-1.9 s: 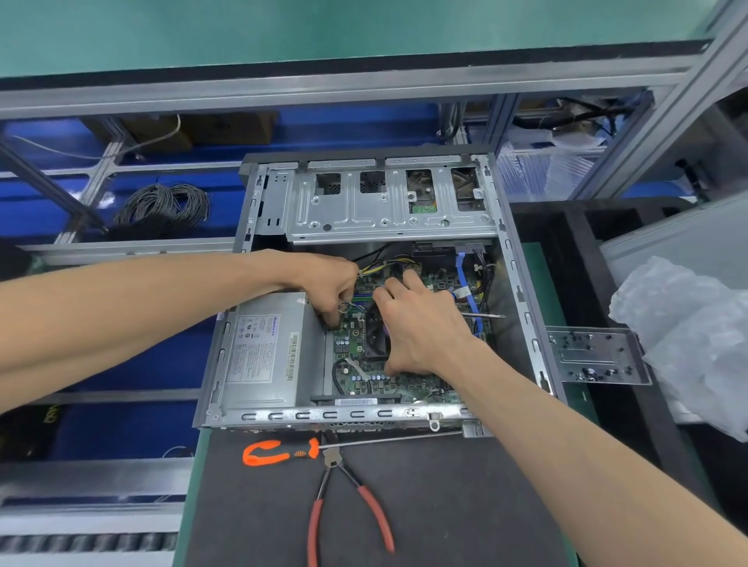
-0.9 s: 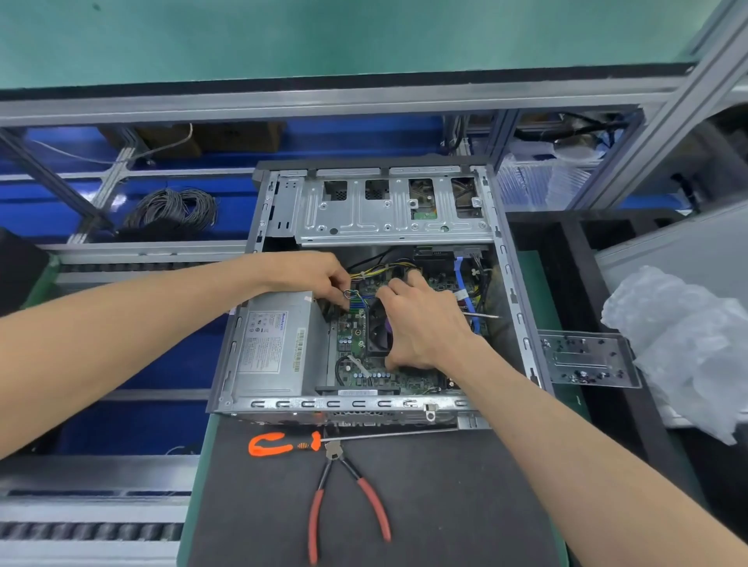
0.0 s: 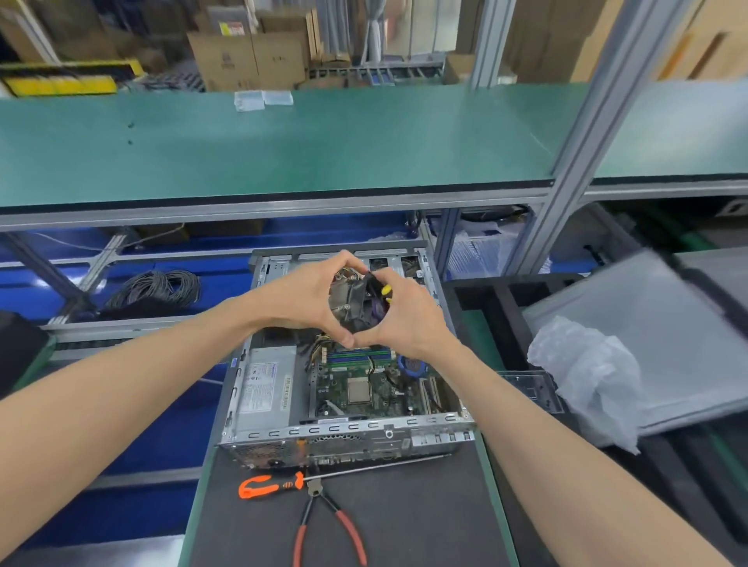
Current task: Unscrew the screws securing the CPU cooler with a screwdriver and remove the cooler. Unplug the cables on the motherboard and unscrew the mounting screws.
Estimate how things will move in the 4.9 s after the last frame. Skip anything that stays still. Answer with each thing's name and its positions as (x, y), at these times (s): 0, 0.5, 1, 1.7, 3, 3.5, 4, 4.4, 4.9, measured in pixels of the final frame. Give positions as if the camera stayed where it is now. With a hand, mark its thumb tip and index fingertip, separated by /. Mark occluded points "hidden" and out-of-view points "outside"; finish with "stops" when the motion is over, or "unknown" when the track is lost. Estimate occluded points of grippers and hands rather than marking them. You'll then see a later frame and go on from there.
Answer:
CPU cooler with black fan and metal heatsink: (358, 300) (412, 282) (546, 341) (682, 463) hidden (633, 487) stops
yellow and black screwdriver: (387, 291) (466, 259) (549, 256) (626, 357) (450, 302) (412, 320) (424, 338) (420, 331) (410, 351)
blue SATA cable: (413, 368) (413, 368) (413, 368) (413, 368) hidden hidden (415, 322) (416, 320) (414, 313)
left hand: (357, 347)/(369, 273) (415, 312)/(418, 251) (559, 365)/(539, 303) (682, 504)/(658, 448) (477, 355)/(465, 348) (390, 331)/(396, 324) (409, 308)/(409, 316) (416, 307)/(414, 321) (409, 316)/(412, 322)
right hand: (344, 338)/(365, 279) (450, 285)/(446, 221) (542, 256)/(533, 227) (643, 371)/(638, 371) (449, 310)/(459, 315) (407, 339)/(409, 334) (414, 341)/(411, 336) (403, 336)/(406, 329) (407, 320)/(404, 322)

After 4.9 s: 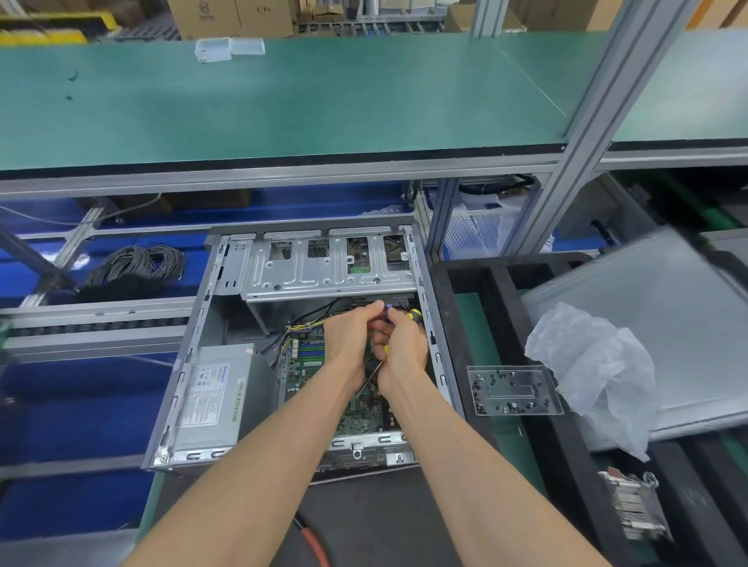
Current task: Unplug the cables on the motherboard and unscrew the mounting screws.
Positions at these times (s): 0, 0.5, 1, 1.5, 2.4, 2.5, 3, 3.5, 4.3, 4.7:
yellow and black screwdriver: (387, 348) (410, 314) (410, 321) (418, 311) (388, 344) (389, 348) (306, 301) (374, 310) (387, 299) (378, 316)
black drive power cable: (385, 313) (373, 327) (383, 320) (385, 317) (388, 310) (387, 315) (304, 339) (309, 290) (305, 251) (330, 317)
blue SATA cable: (388, 309) (385, 315) (382, 322) (378, 328) hidden hidden hidden hidden (388, 336) (388, 336)
left hand: (386, 309)/(390, 316) (378, 293)/(380, 311) (388, 314)/(389, 319) (385, 318)/(388, 319) (380, 316)/(390, 311) (374, 315)/(384, 312) (336, 293)/(337, 305) (286, 306)/(302, 299) (251, 221)/(261, 250) (335, 305)/(316, 317)
right hand: (384, 313)/(381, 315) (377, 302)/(380, 314) (377, 324)/(378, 319) (397, 292)/(394, 315) (391, 307)/(386, 311) (391, 312)/(386, 317) (290, 328)/(293, 330) (351, 324)/(348, 344) (368, 302)/(370, 319) (361, 340)/(362, 345)

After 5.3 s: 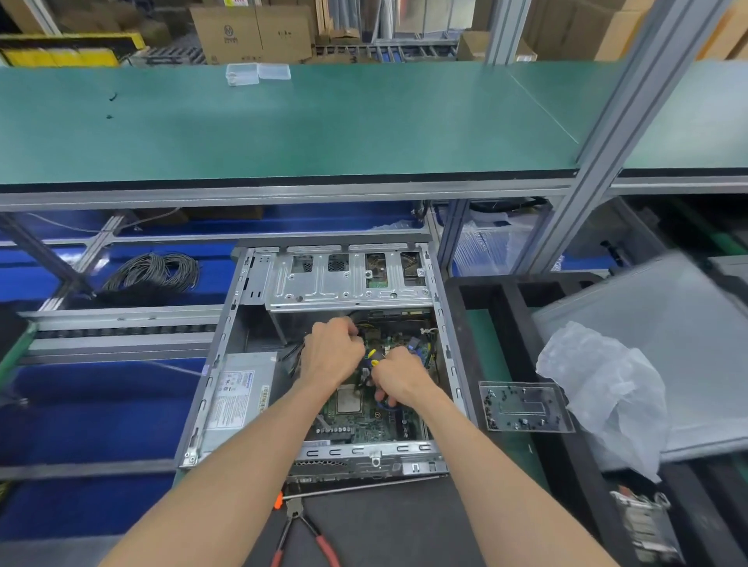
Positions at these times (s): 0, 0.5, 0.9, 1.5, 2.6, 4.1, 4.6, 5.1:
yellow and black screwdriver: (374, 359) (371, 356) (373, 356) (371, 355) (399, 333) (388, 357) (377, 371) (377, 376)
black drive power cable: (361, 341) (292, 348) (294, 352) (293, 352) (362, 354) (318, 377) (312, 389) (346, 402)
blue SATA cable: (411, 351) (411, 351) (411, 351) (411, 351) (389, 384) (381, 388) (383, 404) (395, 363)
left hand: (351, 338)/(354, 328) (354, 332)/(348, 330) (348, 335)/(351, 328) (346, 333)/(349, 325) (356, 334)/(367, 360) (343, 358)/(351, 363) (318, 380)/(328, 355) (326, 366)/(334, 372)
right hand: (381, 372)/(378, 380) (375, 364)/(378, 372) (374, 365)/(380, 371) (374, 368)/(383, 370) (384, 356)/(380, 354) (373, 371)/(383, 374) (376, 391)/(378, 392) (369, 399)/(378, 403)

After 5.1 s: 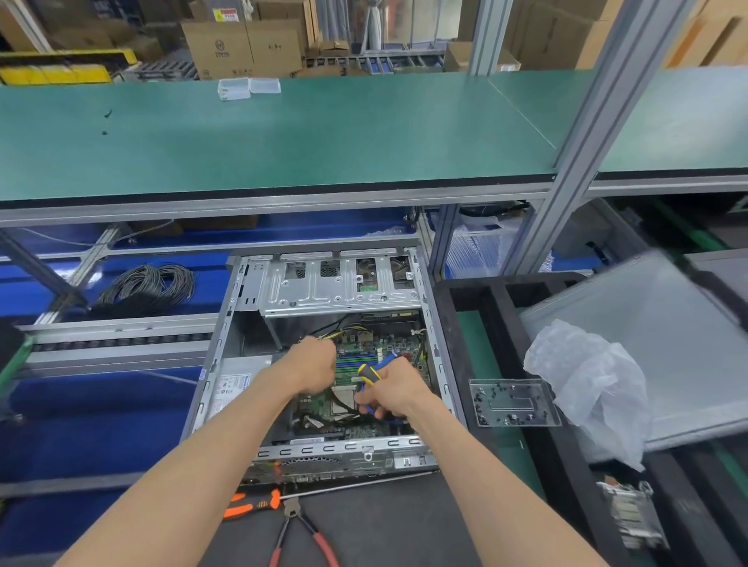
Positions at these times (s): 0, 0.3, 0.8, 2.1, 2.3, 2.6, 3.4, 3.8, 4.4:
yellow and black screwdriver: (368, 375) (363, 392) (361, 406) (358, 394) (351, 411) (345, 397) (438, 261) (564, 313) (564, 422)
black drive power cable: (339, 402) (340, 393) hidden (330, 420) (322, 422) (316, 410) (378, 306) (526, 340) (549, 466)
blue SATA cable: (386, 362) (390, 360) hidden (376, 361) (419, 386) (413, 361) (429, 347) (525, 372) (559, 477)
left hand: (319, 368)/(328, 374) (388, 347)/(388, 339) (390, 350)/(393, 348) (356, 348)/(376, 325) (331, 364)/(342, 344) (319, 362)/(328, 367) (392, 263)/(397, 297) (561, 388)/(532, 343) (575, 491)/(567, 497)
right hand: (361, 399)/(370, 402) (360, 411)/(373, 402) (368, 418)/(377, 412) (367, 406)/(374, 404) (363, 423)/(358, 411) (361, 393)/(357, 392) (405, 269)/(422, 291) (528, 319)/(536, 335) (559, 437)/(580, 444)

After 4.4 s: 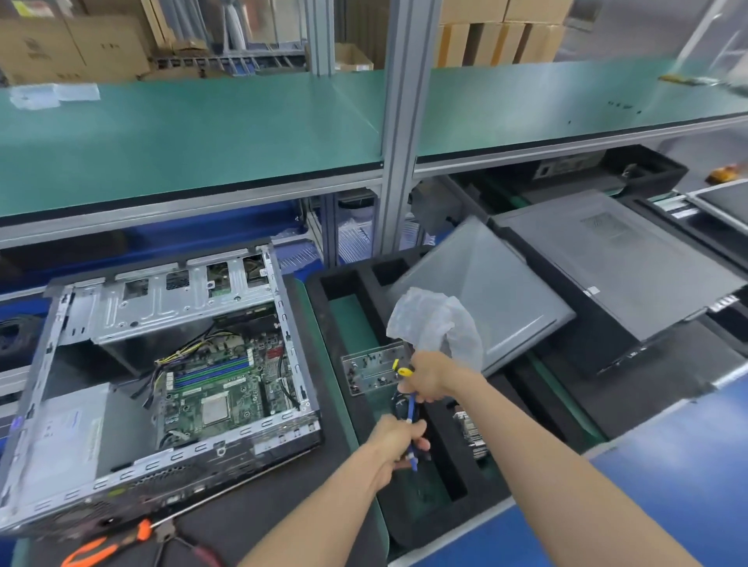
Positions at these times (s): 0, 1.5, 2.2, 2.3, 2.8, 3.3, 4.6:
yellow and black screwdriver: (404, 372) (218, 345) (221, 367) (221, 369) hidden hidden (222, 352)
left hand: (424, 426)/(420, 433) (161, 369)/(170, 372) (199, 423)/(209, 395) (201, 430)/(212, 396) (212, 428)/(211, 395) (211, 428)/(213, 393) (215, 391)/(193, 382)
right hand: (404, 386)/(417, 386) (233, 355)/(231, 353) (226, 418)/(231, 387) (226, 425)/(234, 390) (222, 420)/(237, 390) (217, 425)/(234, 397) (217, 371)/(225, 376)

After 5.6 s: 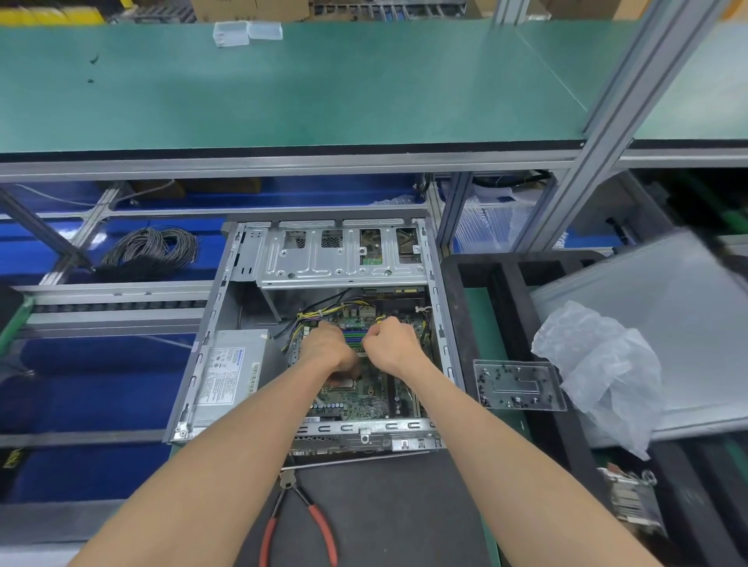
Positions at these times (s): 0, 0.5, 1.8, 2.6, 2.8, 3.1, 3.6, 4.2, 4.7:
yellow and black screwdriver: (380, 320) (366, 333) (509, 248) (459, 320) (459, 322) (467, 310) (421, 292) (365, 345) (383, 332)
square CPU chip: (342, 378) (349, 346) (485, 268) (453, 331) (453, 332) (462, 333) hidden hidden hidden
left hand: (357, 373)/(323, 336) (354, 356)/(342, 354) (387, 280)/(383, 265) (389, 302)/(386, 311) (384, 303)/(383, 311) (366, 302)/(375, 312) (310, 303)/(326, 303) (287, 332)/(297, 323) (283, 331)/(304, 320)
right hand: (379, 344)/(372, 356) (367, 346)/(361, 329) (481, 286)/(481, 249) (457, 347)/(454, 315) (458, 346)/(454, 315) (461, 335)/(462, 306) (432, 293)/(411, 268) (379, 351)/(381, 315) (387, 340)/(385, 323)

